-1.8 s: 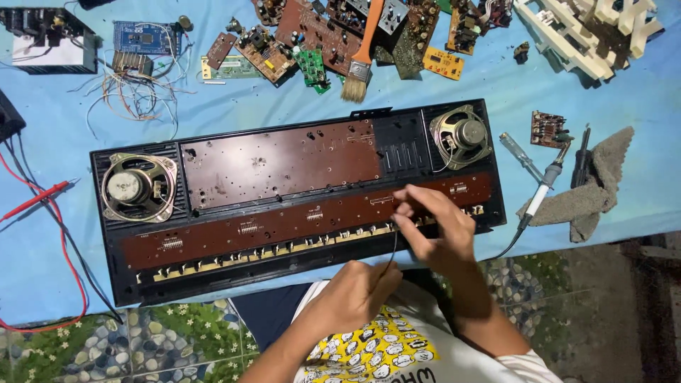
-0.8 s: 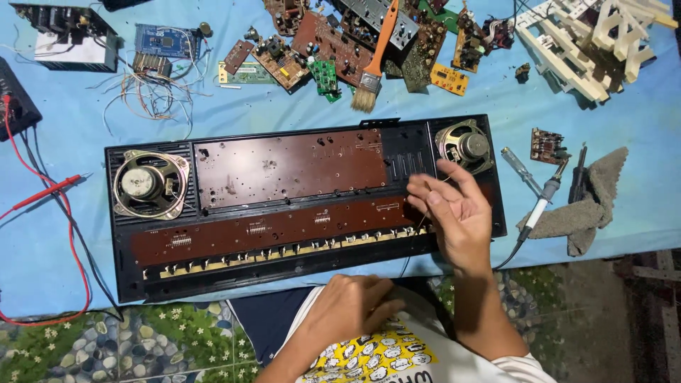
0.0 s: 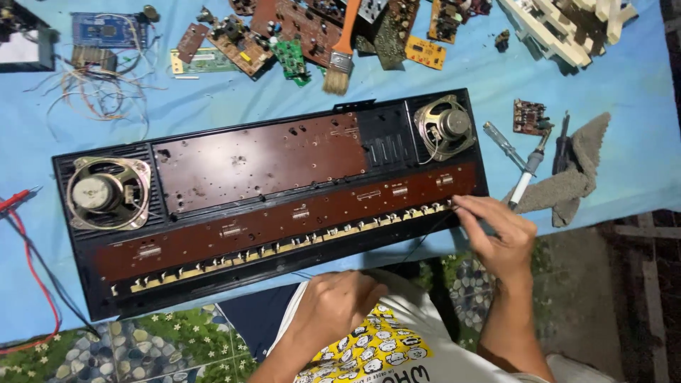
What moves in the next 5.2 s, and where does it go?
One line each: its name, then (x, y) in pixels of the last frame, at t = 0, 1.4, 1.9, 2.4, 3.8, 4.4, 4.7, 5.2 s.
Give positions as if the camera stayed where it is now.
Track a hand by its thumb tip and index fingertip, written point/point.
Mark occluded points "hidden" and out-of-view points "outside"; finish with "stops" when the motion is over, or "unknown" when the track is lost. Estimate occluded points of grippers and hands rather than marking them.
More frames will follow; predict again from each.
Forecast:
thin black wire: (422, 239) (429, 198) (431, 201) (425, 197) (421, 198) stops
left hand: (383, 286)/(366, 299) (384, 224)/(373, 233) (379, 222)/(369, 235) (377, 220)/(368, 231) (371, 218)/(363, 228) stops
right hand: (459, 209)/(458, 198) (484, 184)/(484, 181) (488, 185)/(489, 184) (480, 183)/(482, 183) (482, 187)/(481, 182) (481, 185)/(483, 180) (482, 189)/(484, 183) (477, 187)/(482, 184)

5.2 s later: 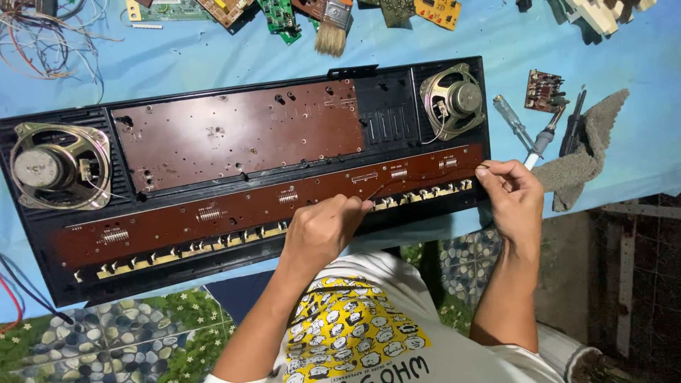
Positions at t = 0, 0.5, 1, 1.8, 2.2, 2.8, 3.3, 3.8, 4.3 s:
thin black wire: (417, 181) (418, 184) (405, 171) (381, 183) hidden hidden hidden hidden hidden
left hand: (370, 208)/(355, 218) (368, 209)/(356, 217) (367, 210)/(347, 221) (358, 207)/(351, 214) (354, 205)/(350, 212) (291, 210)/(291, 227) (243, 208)/(248, 208) stops
right hand: (481, 171)/(487, 168) (474, 174)/(482, 164) (500, 172)/(508, 155) (403, 167)/(401, 167) (355, 205)/(355, 202) (358, 99)/(359, 99) (361, 98)/(361, 99) (359, 102)/(363, 102) (359, 94)/(361, 96)

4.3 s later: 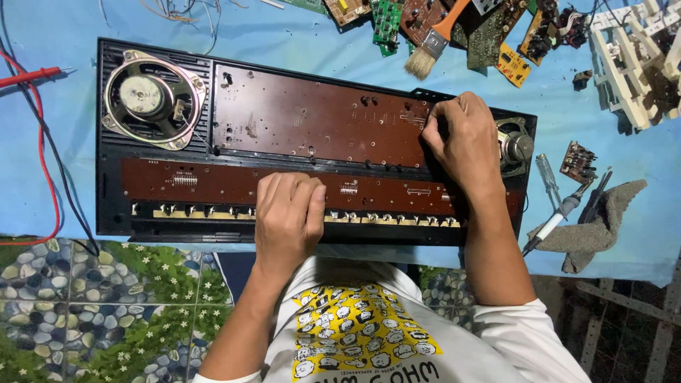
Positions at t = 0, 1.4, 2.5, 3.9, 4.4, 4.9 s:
left hand: (324, 185)/(321, 188) (321, 186)/(320, 187) (321, 187)/(320, 186) (325, 189)/(327, 192) (322, 191)/(322, 198) (307, 196)/(309, 197)
right hand: (435, 116)/(438, 118) (433, 117)/(434, 121) (430, 117)/(431, 120) (451, 132)/(464, 110) (583, 183)/(588, 171) (608, 181)/(613, 167)

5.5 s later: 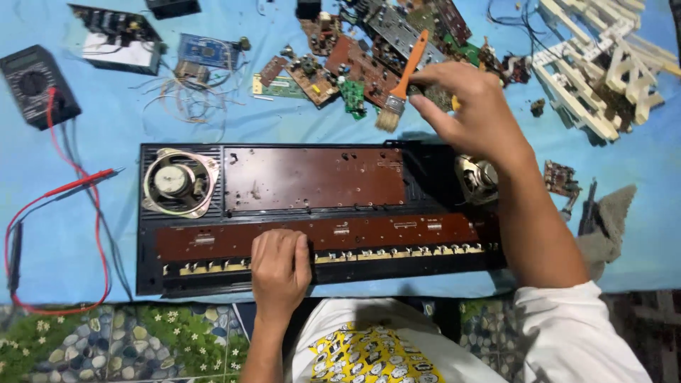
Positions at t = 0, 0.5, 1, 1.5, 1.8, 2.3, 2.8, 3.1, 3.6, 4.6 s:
thin yellow wire: hidden hidden (220, 81) (293, 119) (317, 220) (414, 286) (419, 273) (416, 274) (421, 291) (488, 244)
left hand: (300, 237)/(302, 243) (303, 239)/(299, 247) (299, 239)/(297, 245) (292, 238)/(279, 219) (295, 243)/(260, 217) (371, 303)/(379, 286) (319, 281)/(324, 277) (375, 292)/(379, 271) (393, 301)/(399, 287) (391, 285)/(396, 272)
right hand: (413, 99)/(410, 81) (233, 91)/(232, 81) (233, 79)/(229, 75) (308, 116)/(297, 114) (354, 225)/(349, 222) (443, 286)/(439, 283) (488, 285)/(488, 277) (448, 284)/(446, 275) (418, 292)/(414, 287) (491, 253)/(488, 252)

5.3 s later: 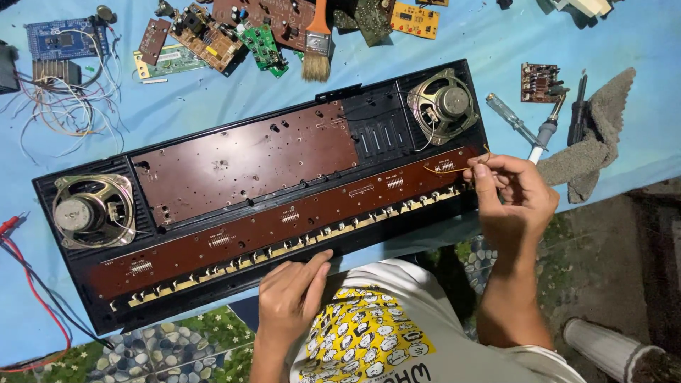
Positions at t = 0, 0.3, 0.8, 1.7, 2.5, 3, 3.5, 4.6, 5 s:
thin yellow wire: (464, 168) (464, 167) (468, 165) (463, 163) (456, 169) (453, 163) (436, 158) (372, 144) (357, 148)
left hand: (326, 266)/(329, 252) (325, 264)/(327, 250) (323, 261)/(324, 247) (326, 240)/(327, 220) (361, 200)/(350, 174) (358, 198)/(348, 174) (357, 199)/(347, 175) stops
right hand: (481, 164)/(483, 164) (487, 160)/(488, 159) (491, 157)/(493, 156) (482, 156)/(486, 153) (428, 161)/(434, 157) (429, 156)/(434, 151) (424, 157)/(432, 152) (379, 146)/(376, 141) (364, 147)/(362, 142)

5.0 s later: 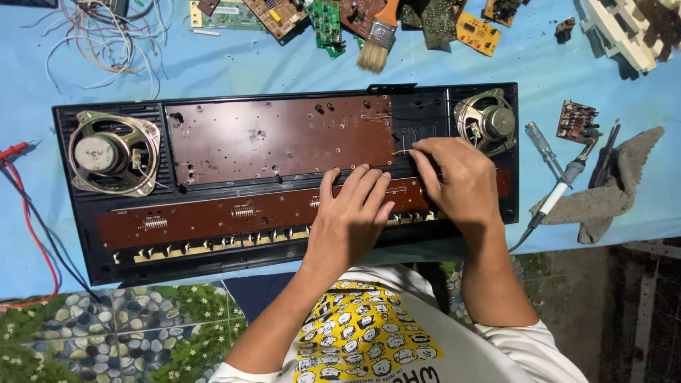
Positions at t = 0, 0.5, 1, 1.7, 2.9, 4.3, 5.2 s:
thin yellow wire: (408, 151) (397, 135) (395, 123) (389, 119) (381, 117) (382, 122) (400, 142)
left hand: (393, 201)/(387, 175) (393, 202)/(389, 177) (393, 204)/(383, 178) (394, 202)/(382, 179) (394, 202)/(384, 177) (383, 197)/(373, 169) (386, 165)/(374, 118)
right hand: (415, 152)/(414, 146) (401, 135)/(402, 137) (403, 125)/(407, 129) (398, 121)/(400, 123) (384, 117)/(389, 117) (396, 124)/(392, 115) (424, 167)/(425, 169)

